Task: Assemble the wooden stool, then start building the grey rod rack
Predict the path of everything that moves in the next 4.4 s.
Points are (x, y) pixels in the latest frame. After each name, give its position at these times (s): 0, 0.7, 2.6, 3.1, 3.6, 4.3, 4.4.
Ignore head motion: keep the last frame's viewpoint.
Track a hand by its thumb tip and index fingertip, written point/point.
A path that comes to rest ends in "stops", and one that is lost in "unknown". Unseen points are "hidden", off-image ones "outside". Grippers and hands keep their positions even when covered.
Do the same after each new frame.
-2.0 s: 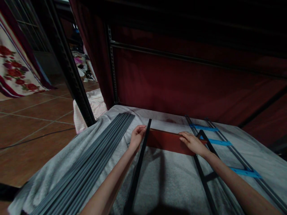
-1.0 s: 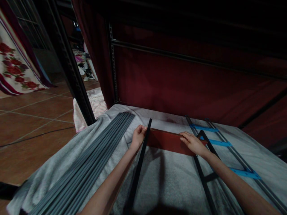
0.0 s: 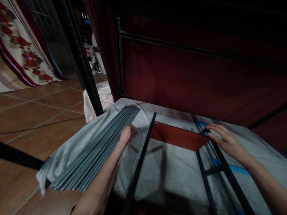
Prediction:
wooden stool with black metal frame: (176, 137) (176, 137) (174, 135) stops
left hand: (134, 129)/(135, 131) (134, 124)/(132, 125) (210, 139)/(210, 137) (208, 139)/(207, 137) stops
right hand: (209, 136)/(205, 130) (244, 167)/(236, 159) (220, 136)/(216, 137) (215, 137)/(211, 138) (217, 137)/(213, 137) stops

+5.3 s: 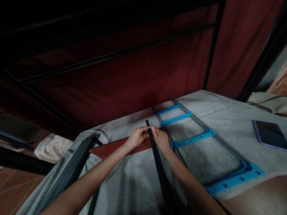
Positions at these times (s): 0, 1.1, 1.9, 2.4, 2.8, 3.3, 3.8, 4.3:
left hand: (148, 135)/(153, 129) (149, 135)/(151, 128) (149, 135)/(151, 128) (149, 135)/(149, 124) (149, 135)/(147, 134) stops

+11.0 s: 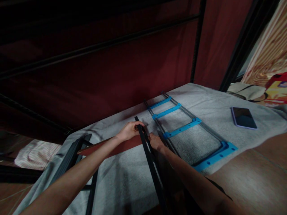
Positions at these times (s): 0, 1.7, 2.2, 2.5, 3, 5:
left hand: (144, 133)/(144, 127) (64, 168)/(69, 164) (82, 151)/(84, 153) (83, 155)/(87, 156) (81, 156)/(83, 157) (142, 133)/(144, 131)
right hand: (149, 137)/(148, 138) (145, 131)/(145, 137) (139, 139)/(140, 136) (142, 134)/(143, 133) (141, 135)/(142, 134) (147, 139)/(148, 138)

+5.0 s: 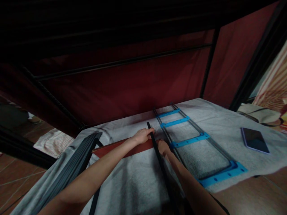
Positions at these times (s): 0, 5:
left hand: (152, 138)/(154, 136) (86, 143)/(83, 153)
right hand: (155, 145)/(155, 144) (152, 130)/(155, 134)

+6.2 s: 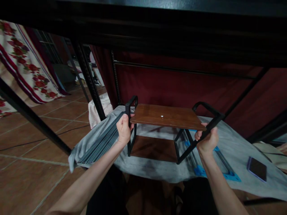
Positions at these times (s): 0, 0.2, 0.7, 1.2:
left hand: (124, 116)/(133, 117) (125, 116)/(135, 116) (129, 118)/(137, 116) (127, 125)/(128, 120)
right hand: (216, 129)/(202, 125) (220, 132)/(204, 127) (213, 129)/(208, 127) (216, 132)/(212, 130)

